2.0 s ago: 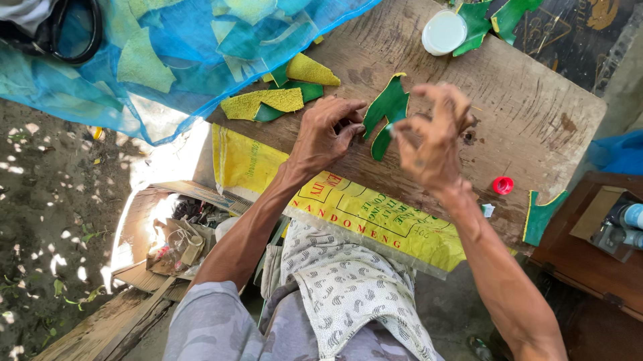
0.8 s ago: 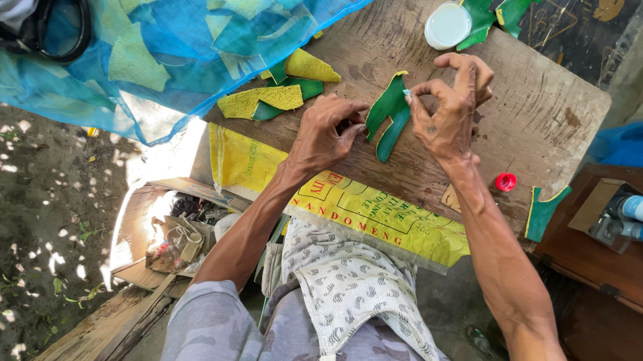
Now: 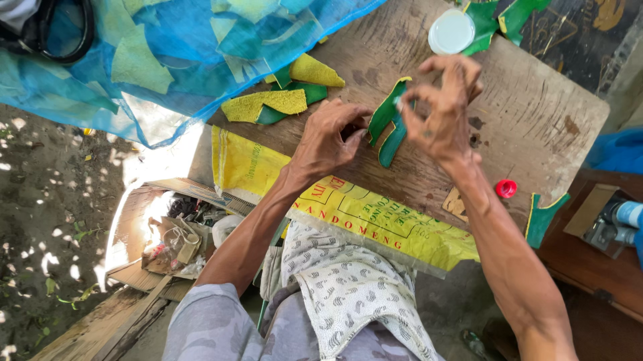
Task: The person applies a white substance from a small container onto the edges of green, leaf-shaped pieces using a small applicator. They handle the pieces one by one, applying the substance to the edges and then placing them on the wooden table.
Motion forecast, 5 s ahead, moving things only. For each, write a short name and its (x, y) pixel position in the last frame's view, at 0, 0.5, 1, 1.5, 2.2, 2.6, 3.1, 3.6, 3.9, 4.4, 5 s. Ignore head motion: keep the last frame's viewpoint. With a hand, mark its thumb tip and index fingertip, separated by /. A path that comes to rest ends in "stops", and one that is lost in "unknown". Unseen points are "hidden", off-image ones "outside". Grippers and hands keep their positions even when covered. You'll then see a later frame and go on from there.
small white-blue sponge applicator: (398, 103) (393, 93) (397, 96) (388, 98) (384, 110) (376, 112) (378, 129) (397, 94) (373, 129) (407, 92) (406, 105)
left hand: (362, 133)/(371, 115) (361, 135)/(368, 118) (362, 132)/(367, 114) (362, 132)/(355, 119) stops
right hand: (401, 102)/(410, 109) (395, 92)/(403, 98) (399, 95)/(408, 99) (388, 99)/(396, 104) (383, 108)/(392, 109) (377, 114)/(384, 115) (381, 132)/(388, 134) (400, 96)/(405, 97) (376, 134)/(382, 135) (402, 91)/(411, 88) (407, 106)/(415, 107)

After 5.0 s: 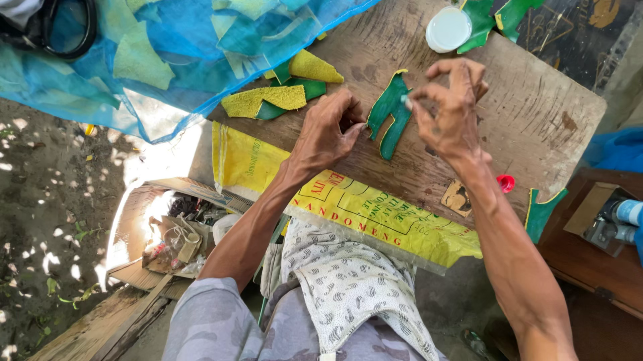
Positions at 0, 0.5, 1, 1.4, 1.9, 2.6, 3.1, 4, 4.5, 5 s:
small white-blue sponge applicator: (405, 100) (401, 121) (423, 96) (415, 93) (395, 147) (412, 115) (417, 107) (405, 88) (388, 94) (369, 141)
right hand: (406, 101)/(413, 101) (402, 120)/(408, 123) (424, 94)/(427, 93) (419, 94)/(418, 94) (395, 146)/(400, 148) (412, 119)/(418, 117) (416, 109)/(424, 103) (406, 87)/(413, 87) (389, 94)/(398, 95) (374, 148)/(378, 146)

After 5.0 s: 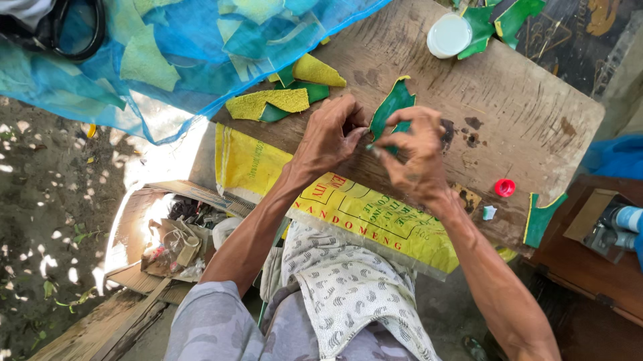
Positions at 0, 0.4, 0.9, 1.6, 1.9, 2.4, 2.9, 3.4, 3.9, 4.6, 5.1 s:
small white-blue sponge applicator: (372, 147) (395, 129) (383, 136) (414, 121) (398, 194) (504, 207) (568, 232) (559, 222) (559, 209) (578, 202) (543, 148)
green piece with a narrow slot: (393, 105) (396, 111) (396, 112) (398, 113) (404, 115) (460, 126) (610, 179) (582, 187) (576, 191) (590, 173) (590, 173)
green Y-shaped piece with yellow back: (318, 70) (318, 70) (318, 70) (318, 70) (318, 70) (318, 70) (318, 70) (318, 70) (318, 70) (318, 70) (331, 84)
left hand: (365, 132)/(356, 120) (365, 132)/(357, 122) (365, 134)/(360, 123) (364, 134)/(357, 124) (366, 135)/(359, 123) (389, 132)/(380, 121) (550, 167)/(550, 160) (516, 173)/(528, 170) (507, 175)/(519, 176) (512, 168)/(520, 166) (325, 84)/(345, 61)
right hand: (377, 154)/(381, 152) (398, 131)/(402, 130) (384, 141)/(390, 140) (417, 126)/(421, 121) (402, 200)/(406, 198) (508, 214)/(514, 213) (568, 234)/(570, 236) (561, 224)/(561, 225) (563, 212)/(562, 212) (579, 209)/(583, 212) (543, 150)/(549, 150)

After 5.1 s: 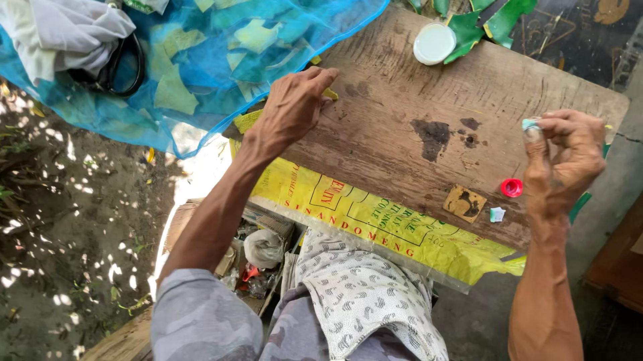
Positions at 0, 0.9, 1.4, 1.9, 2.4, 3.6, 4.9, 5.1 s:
small white-blue sponge applicator: (529, 125) (472, 130) (445, 137) (378, 97) (396, 106) (457, 23) (429, 71) (414, 109)
green Y-shaped piece with yellow back: (327, 92) (366, 105) (361, 114) (360, 113) (370, 116) (383, 120) (379, 120) (378, 122)
curved green leather piece: hidden (360, 134) (327, 89) (316, 76) stops
left hand: (321, 93)/(335, 71) (334, 161)/(353, 145) (324, 119)/(316, 104) (340, 131)/(339, 107) (346, 130)/(360, 115) (350, 120)/(371, 102) (348, 119)/(361, 106) (352, 116)/(357, 102)
right hand: (529, 127)/(537, 126) (474, 134)/(478, 133) (447, 140)/(449, 136) (383, 96)/(384, 92) (398, 107)/(402, 103) (458, 30)/(461, 17) (429, 67)/(439, 69) (414, 113)/(415, 105)

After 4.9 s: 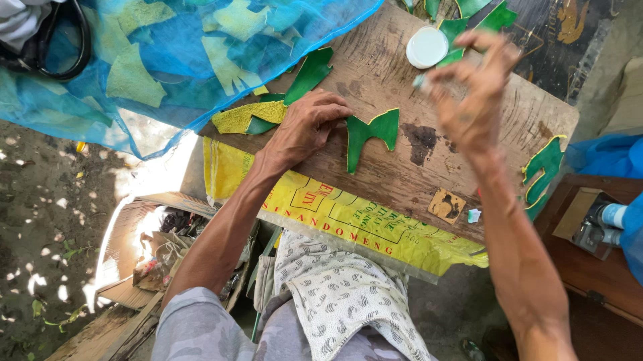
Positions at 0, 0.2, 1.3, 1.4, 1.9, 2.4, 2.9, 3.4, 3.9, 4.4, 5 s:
small white-blue sponge applicator: (421, 83) (400, 120) (396, 115) (393, 132) (385, 136) (385, 126) (400, 111) (414, 125) (385, 125) (387, 153) (376, 171)
green Y-shaped piece with yellow back: (370, 130) (369, 132) (371, 135) (371, 133) (370, 135) (369, 135) (373, 131) (381, 126) stops
left hand: (333, 125)/(350, 113) (338, 122)/(346, 108) (339, 130)/(352, 119) (339, 129)/(351, 119) (344, 134)/(354, 121) (346, 139)/(353, 127) (344, 134)/(351, 123) (355, 140)/(360, 128) (358, 132)/(367, 122) (357, 125)/(369, 114) (357, 125)/(367, 114)
right hand: (421, 79)/(432, 83) (400, 124)/(403, 116) (395, 119)/(400, 119) (390, 133)/(397, 133) (388, 135)/(393, 135) (386, 131)/(392, 132) (399, 116)/(404, 113) (414, 129)/(420, 124) (389, 131)/(391, 124) (388, 159)/(392, 159) (379, 169)/(381, 168)

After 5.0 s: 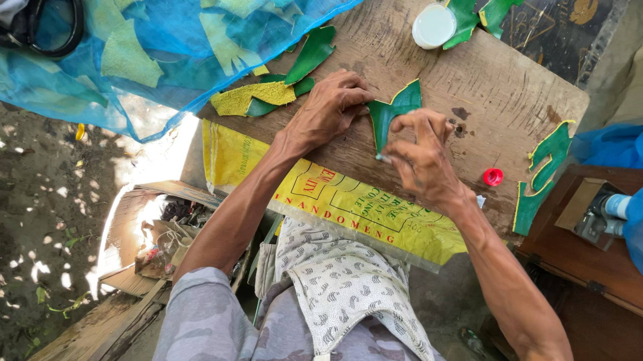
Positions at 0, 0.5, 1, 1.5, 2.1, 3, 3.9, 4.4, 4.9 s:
small white-blue sponge applicator: (382, 157) (380, 132) (409, 117) (419, 101) (392, 114) (431, 102) (424, 100) (390, 132) (393, 135)
left hand: (363, 110)/(374, 98) (365, 110)/(376, 99) (387, 146)/(378, 137) (360, 107)/(365, 73) (363, 110)/(367, 78) (364, 140)/(362, 115) (360, 141)/(361, 118) stops
right hand: (385, 156)/(388, 155) (378, 135)/(383, 134) (410, 123)/(417, 118) (416, 107)/(424, 108) (395, 117)/(397, 112) (432, 104)/(438, 99) (424, 106)/(430, 103) (397, 128)/(402, 130) (394, 138)/(399, 135)

